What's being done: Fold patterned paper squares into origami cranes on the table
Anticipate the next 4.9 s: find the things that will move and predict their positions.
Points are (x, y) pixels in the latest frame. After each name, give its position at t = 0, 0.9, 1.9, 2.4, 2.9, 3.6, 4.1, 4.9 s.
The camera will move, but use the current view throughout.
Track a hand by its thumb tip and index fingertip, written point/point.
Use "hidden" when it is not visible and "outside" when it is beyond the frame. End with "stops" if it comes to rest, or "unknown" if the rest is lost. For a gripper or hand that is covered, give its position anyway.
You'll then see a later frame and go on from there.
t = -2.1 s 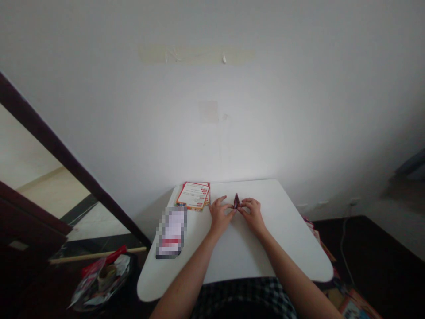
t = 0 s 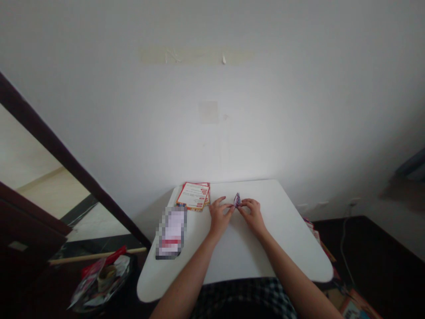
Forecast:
folded patterned origami paper: (237, 202) (234, 203) (234, 205) (235, 206) (235, 209) (234, 210) stops

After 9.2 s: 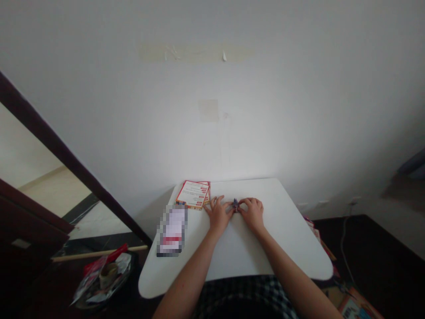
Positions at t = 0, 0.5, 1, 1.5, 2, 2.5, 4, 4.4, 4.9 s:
right hand: (240, 208)/(239, 204) (240, 208)/(239, 203) (241, 208)/(239, 207) stops

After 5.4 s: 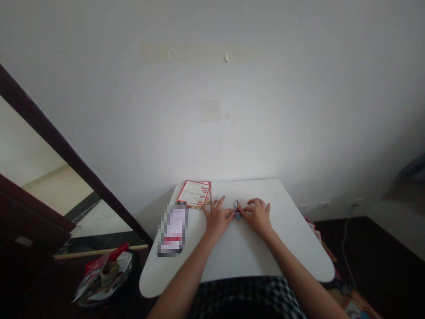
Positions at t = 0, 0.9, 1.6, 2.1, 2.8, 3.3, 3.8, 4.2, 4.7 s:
right hand: (241, 210)/(241, 212) (241, 212)/(241, 207) (247, 208)/(244, 200) (247, 207)/(246, 206) (241, 212)/(238, 208) (242, 209)/(242, 207) (241, 210)/(240, 204) stops

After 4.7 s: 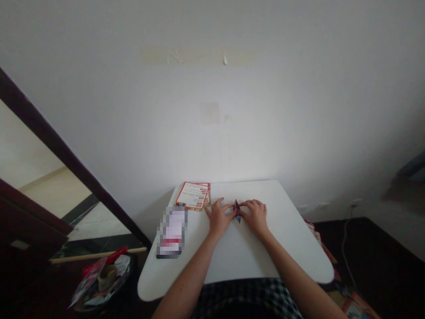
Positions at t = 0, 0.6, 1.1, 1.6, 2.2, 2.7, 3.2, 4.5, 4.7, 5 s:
left hand: (235, 213)/(233, 205) (235, 215)/(233, 208) (234, 214)/(234, 210) (233, 216)/(234, 212) stops
right hand: (241, 211)/(240, 205) (242, 211)/(240, 207) (242, 212)/(238, 208) (242, 213)/(236, 211) (242, 215)/(236, 215) (242, 216)/(236, 216) (242, 216)/(237, 214) (243, 215)/(240, 213) stops

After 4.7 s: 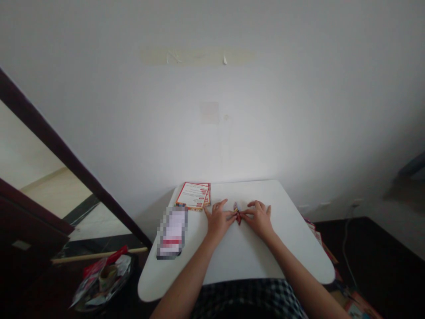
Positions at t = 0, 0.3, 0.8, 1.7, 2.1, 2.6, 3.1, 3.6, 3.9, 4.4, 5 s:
folded patterned origami paper: (238, 214) (238, 214) (238, 214) (238, 214) (238, 214) (239, 212) (244, 204) (241, 205) stops
left hand: (236, 218)/(236, 214) (236, 217)/(236, 213) (236, 217)/(237, 214) (235, 217)/(236, 213) (235, 218)/(235, 212) (234, 216)/(234, 211) (233, 214)/(233, 209) (235, 209)/(236, 207) (239, 205)/(239, 201) (239, 204)/(239, 199) (238, 205)/(239, 204)
right hand: (243, 213)/(241, 213) (241, 215)/(241, 211) (241, 216)/(240, 212) (242, 215)/(242, 206) (243, 213)/(241, 209) (242, 207)/(242, 209) (249, 201)/(249, 200) (245, 204)/(244, 207) (245, 204)/(244, 204) (242, 201)/(240, 200) (243, 203)/(242, 203)

